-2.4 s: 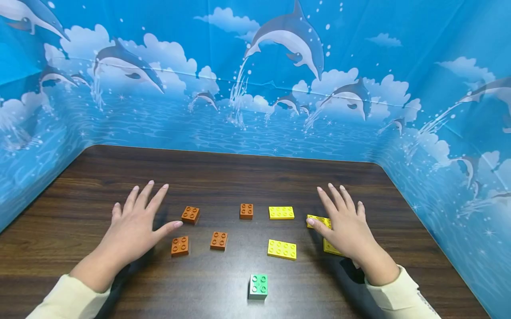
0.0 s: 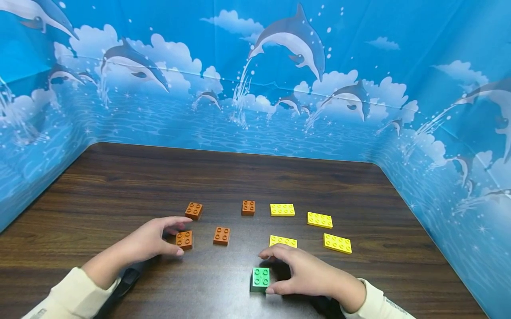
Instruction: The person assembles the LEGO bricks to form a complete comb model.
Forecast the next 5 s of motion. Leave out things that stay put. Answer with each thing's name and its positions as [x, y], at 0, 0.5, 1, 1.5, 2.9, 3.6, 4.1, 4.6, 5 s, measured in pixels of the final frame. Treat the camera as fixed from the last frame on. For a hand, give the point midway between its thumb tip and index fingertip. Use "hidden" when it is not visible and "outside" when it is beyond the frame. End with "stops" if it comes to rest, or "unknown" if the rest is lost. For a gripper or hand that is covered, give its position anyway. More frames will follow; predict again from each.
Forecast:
brown 2x2 brick: [184, 240] [184, 240] [184, 240] [184, 241] [190, 237] [211, 239] [222, 245] [239, 256] [252, 267]
left hand: [181, 237] [181, 243] [179, 243] [179, 244] [187, 238] [208, 241] [218, 246] [235, 257] [248, 269]

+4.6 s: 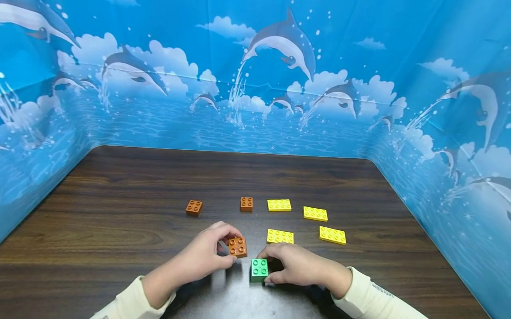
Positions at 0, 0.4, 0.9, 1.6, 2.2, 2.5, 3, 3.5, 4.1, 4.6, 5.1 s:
brown 2x2 brick: [237, 247] [250, 257] [256, 264] [260, 263] stops
left hand: [234, 249] [246, 259] [253, 267] stops
right hand: [255, 273] [256, 273] [257, 274] [258, 274] [257, 274] [256, 265] [257, 266] [257, 267] [258, 264] [262, 229] [269, 220]

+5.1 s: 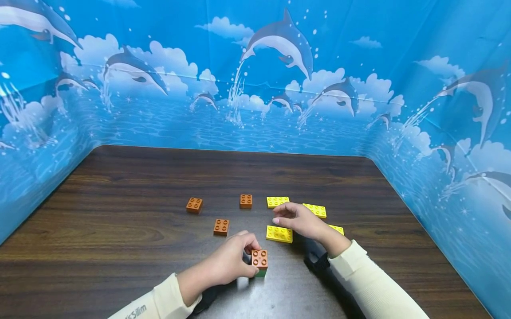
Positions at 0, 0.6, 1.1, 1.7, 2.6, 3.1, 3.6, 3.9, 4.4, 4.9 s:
yellow 2x4 plate: [279, 234] [279, 234] [279, 235] [277, 233] [272, 232] [273, 239] [272, 248] [271, 252] stops
right hand: [268, 217] [271, 227] [272, 235] [271, 236] [265, 233] [266, 241] [265, 250] [263, 254] stops

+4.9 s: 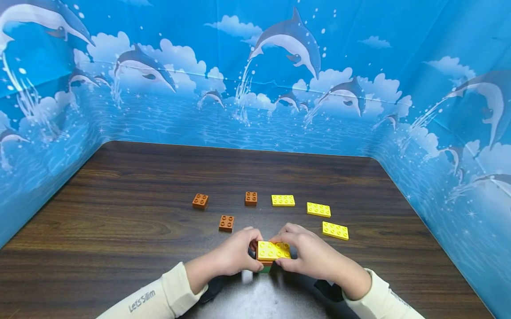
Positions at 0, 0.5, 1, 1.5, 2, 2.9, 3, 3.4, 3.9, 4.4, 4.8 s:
left hand: [256, 260] [258, 261] [260, 256] [259, 254] [259, 255] [258, 253] [254, 249] [235, 224] [224, 214] [223, 219] [222, 224]

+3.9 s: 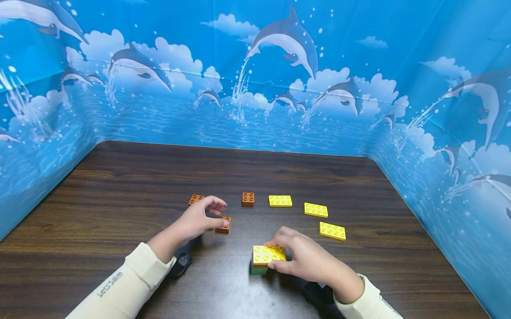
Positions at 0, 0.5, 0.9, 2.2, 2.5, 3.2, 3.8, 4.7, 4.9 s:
brown 2x2 brick: [224, 225] [224, 225] [223, 224] [233, 222] [239, 223] [255, 233] [260, 246] [262, 251] [263, 251]
left hand: [221, 215] [220, 220] [219, 225] [230, 224] [235, 224] [252, 235] [257, 250] [258, 256] [259, 256]

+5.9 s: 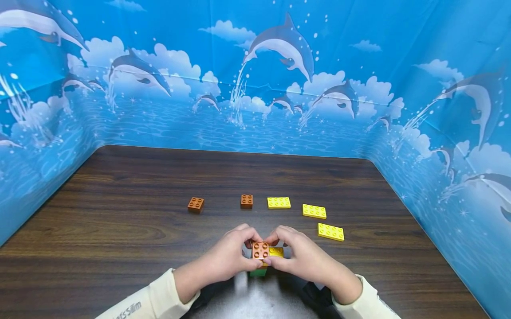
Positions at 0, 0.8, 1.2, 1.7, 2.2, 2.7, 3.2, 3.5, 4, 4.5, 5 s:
yellow 2x4 plate: [331, 232] [331, 232] [331, 232] [331, 232] [331, 232] [331, 232] [331, 231] [327, 230] [313, 228] [300, 228] [286, 234]
right hand: [260, 254] [259, 254] [272, 239] [302, 222] [317, 222] [321, 229] [322, 233] [317, 232] [305, 229] [289, 229] [275, 235]

